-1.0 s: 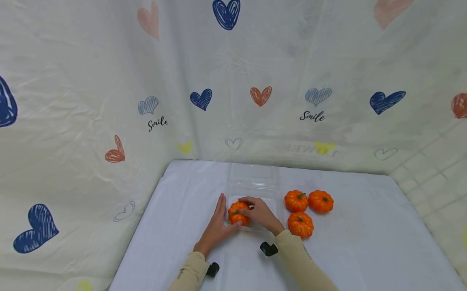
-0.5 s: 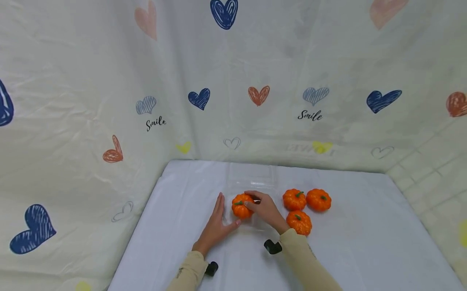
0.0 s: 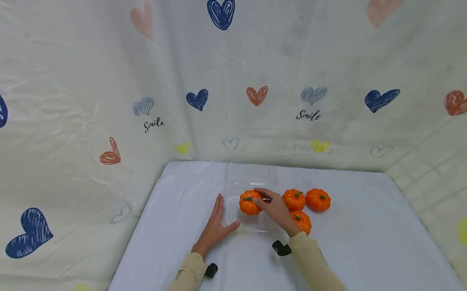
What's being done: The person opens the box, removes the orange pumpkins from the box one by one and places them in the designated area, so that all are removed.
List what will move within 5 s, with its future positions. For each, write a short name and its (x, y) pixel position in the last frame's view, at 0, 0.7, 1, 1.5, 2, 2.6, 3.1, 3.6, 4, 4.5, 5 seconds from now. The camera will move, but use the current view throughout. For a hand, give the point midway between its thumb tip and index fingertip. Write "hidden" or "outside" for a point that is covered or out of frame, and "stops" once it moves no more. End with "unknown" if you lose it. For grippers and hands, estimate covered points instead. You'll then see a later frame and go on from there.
small orange pumpkin: (251, 202) (264, 200) (269, 199) (276, 199) (280, 200) (285, 201) (290, 202) (293, 203) (294, 203) (299, 204) (305, 207)
right hand: (259, 194) (275, 192) (281, 192) (288, 191) (293, 192) (297, 193) (304, 194) (308, 195) (310, 196) (313, 197) (319, 199)

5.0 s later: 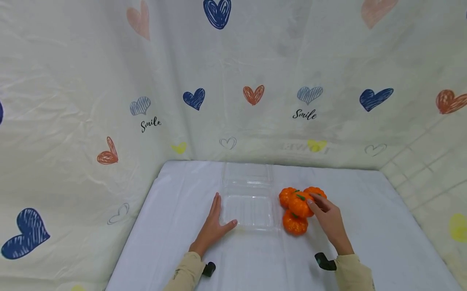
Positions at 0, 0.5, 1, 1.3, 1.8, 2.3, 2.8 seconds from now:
small orange pumpkin: (301, 205) (307, 206) (311, 208) (315, 209) (317, 212) (318, 215) (320, 219)
right hand: (316, 197) (323, 198) (327, 201) (330, 202) (333, 206) (334, 208) (336, 211)

